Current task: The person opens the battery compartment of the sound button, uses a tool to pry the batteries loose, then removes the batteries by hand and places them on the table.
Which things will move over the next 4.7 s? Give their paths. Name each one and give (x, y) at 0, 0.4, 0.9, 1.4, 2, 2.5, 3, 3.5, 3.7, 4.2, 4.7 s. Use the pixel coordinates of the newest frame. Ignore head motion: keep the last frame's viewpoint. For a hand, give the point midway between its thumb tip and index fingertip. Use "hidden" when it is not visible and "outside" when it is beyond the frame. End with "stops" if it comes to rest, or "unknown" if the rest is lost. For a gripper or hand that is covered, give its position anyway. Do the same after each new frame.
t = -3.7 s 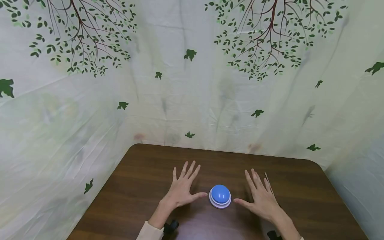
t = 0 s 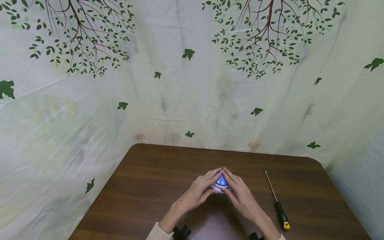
round blue and white sound button: (221, 182) (220, 179) (220, 179) (222, 179) (222, 186) (223, 192) (221, 193) (222, 188) stops
right hand: (217, 180) (217, 180) (217, 179) (219, 180) (221, 178) (222, 180) (221, 190) (222, 187) stops

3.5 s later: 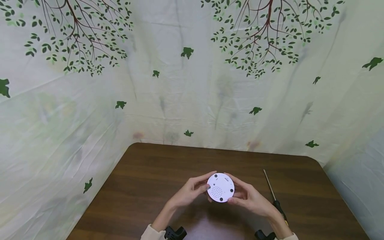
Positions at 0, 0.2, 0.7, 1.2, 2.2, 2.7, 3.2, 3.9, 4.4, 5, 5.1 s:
round blue and white sound button: (221, 187) (220, 187) (222, 186) (221, 186) (224, 179) (222, 184) (221, 184) (219, 184) (219, 184) (218, 190) (218, 191)
small white battery cover: (225, 182) (225, 182) (228, 182) (227, 185) (229, 184) (226, 190) (222, 190) (218, 190) (218, 189) (218, 195) (217, 195)
left hand: (208, 180) (210, 185) (211, 184) (212, 183) (213, 178) (212, 180) (212, 181) (214, 184) (214, 184) (214, 190) (215, 191)
right hand: (221, 187) (221, 186) (220, 186) (219, 186) (220, 181) (219, 183) (220, 185) (217, 186) (216, 185) (214, 190) (214, 191)

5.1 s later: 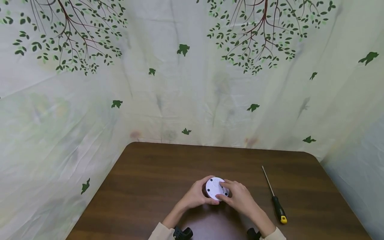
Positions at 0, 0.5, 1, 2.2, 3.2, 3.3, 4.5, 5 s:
small white battery cover: (216, 193) (216, 194) (214, 193) (213, 191) (214, 192) (214, 192) (256, 163) (255, 166)
right hand: (212, 189) (212, 191) (211, 192) (213, 191) (211, 194) (211, 194) (251, 168) (250, 169)

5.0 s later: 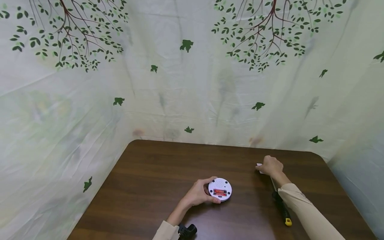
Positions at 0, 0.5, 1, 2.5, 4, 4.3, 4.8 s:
black and yellow screwdriver: (278, 199) (278, 199) (278, 199) (267, 185) (259, 179) (265, 185) (268, 192)
right hand: (254, 169) (259, 170) (274, 190) (267, 184) (258, 176) (264, 183) (269, 190)

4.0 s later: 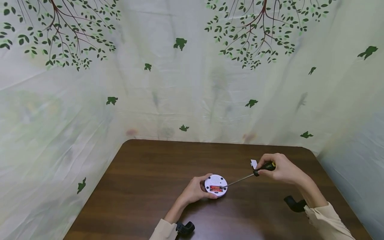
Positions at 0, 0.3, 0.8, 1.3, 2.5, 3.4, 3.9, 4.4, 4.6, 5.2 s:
black and yellow screwdriver: (253, 174) (259, 180) (262, 186) (261, 184) (253, 179) (261, 191) (263, 190) (263, 194) (267, 193) (279, 182)
right hand: (251, 171) (258, 178) (263, 184) (262, 182) (251, 178) (263, 190) (264, 188) (264, 194) (267, 194) (278, 184)

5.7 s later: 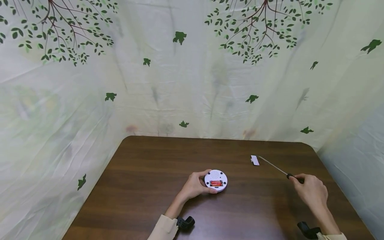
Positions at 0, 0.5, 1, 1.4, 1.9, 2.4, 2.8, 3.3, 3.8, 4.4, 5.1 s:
black and yellow screwdriver: (286, 174) (285, 179) (276, 187) stops
right hand: (286, 177) (282, 184) (273, 194) (273, 195) (269, 188) (216, 179) stops

